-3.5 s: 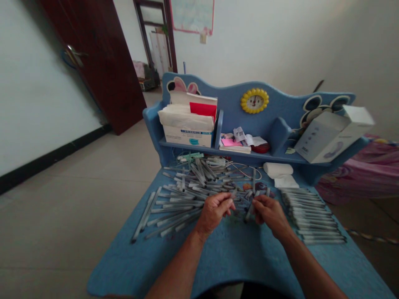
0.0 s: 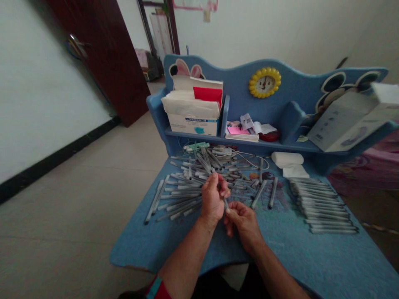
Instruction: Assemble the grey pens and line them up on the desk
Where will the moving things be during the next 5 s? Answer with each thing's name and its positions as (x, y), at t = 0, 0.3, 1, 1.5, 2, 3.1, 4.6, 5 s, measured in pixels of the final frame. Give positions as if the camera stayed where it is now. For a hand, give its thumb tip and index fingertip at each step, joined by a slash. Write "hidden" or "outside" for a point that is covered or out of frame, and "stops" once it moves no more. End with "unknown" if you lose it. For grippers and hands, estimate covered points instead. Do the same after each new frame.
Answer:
grey pen barrel: (224, 199) (225, 199) (226, 197) (230, 188) (235, 186) (246, 195) (254, 203) (256, 205)
small pen tip: hidden hidden hidden hidden (249, 192) (258, 189) hidden hidden
left hand: (217, 173)/(221, 181) (219, 173)/(223, 181) (222, 176)/(229, 182) (232, 181)/(238, 182) (237, 188)/(242, 185) (251, 200)/(256, 199) (251, 210)/(254, 214) (252, 211)/(255, 215)
right hand: (226, 208)/(227, 211) (227, 209)/(229, 215) (223, 206)/(223, 210) (257, 199)/(254, 197) (249, 194)/(248, 196) (261, 192)/(260, 189) (261, 199)/(269, 212) (261, 203)/(271, 215)

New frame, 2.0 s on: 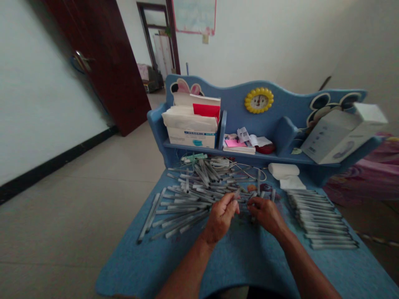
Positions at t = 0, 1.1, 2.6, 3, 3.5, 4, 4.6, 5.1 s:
grey pen barrel: (234, 200) (245, 210) (254, 218) (256, 220) (256, 222) stops
small pen tip: (249, 205) (258, 204) hidden hidden hidden hidden hidden hidden
left hand: (236, 202)/(241, 199) (250, 216)/(255, 214) (251, 226)/(254, 230) (252, 227)/(256, 231) (254, 230)/(258, 233) (254, 231)/(258, 234) (255, 231)/(257, 220) (251, 226)/(252, 229)
right hand: (248, 207)/(247, 210) (260, 207)/(259, 204) (260, 214)/(269, 228) (261, 218)/(271, 231) (262, 219)/(271, 233) (262, 223)/(269, 233) (263, 215)/(270, 234) (269, 214)/(274, 235)

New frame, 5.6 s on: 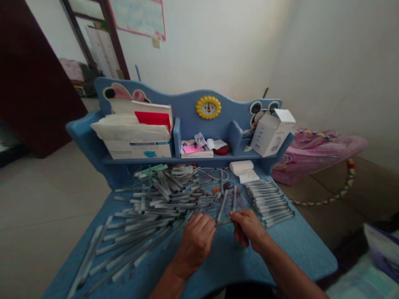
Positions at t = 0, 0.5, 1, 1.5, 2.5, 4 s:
grey pen barrel: (224, 222) (227, 223) (232, 227) (249, 224) (277, 219) hidden
left hand: (214, 227)/(217, 229) (217, 229)/(217, 226) (221, 234)/(219, 237) (225, 237)/(225, 232) (219, 229)/(221, 234) (195, 217)/(198, 209)
right hand: (230, 213)/(235, 228) (238, 212)/(244, 227) (246, 216)/(248, 227) (244, 228)/(245, 233) (285, 210)/(280, 210) (212, 211)/(209, 213)

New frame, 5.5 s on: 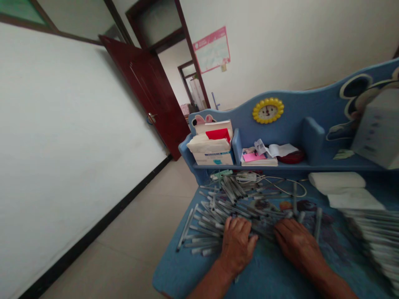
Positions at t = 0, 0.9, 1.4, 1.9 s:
left hand: (256, 238)/(255, 226) (236, 218)/(237, 210) (240, 214)/(239, 202) (238, 210)/(238, 201)

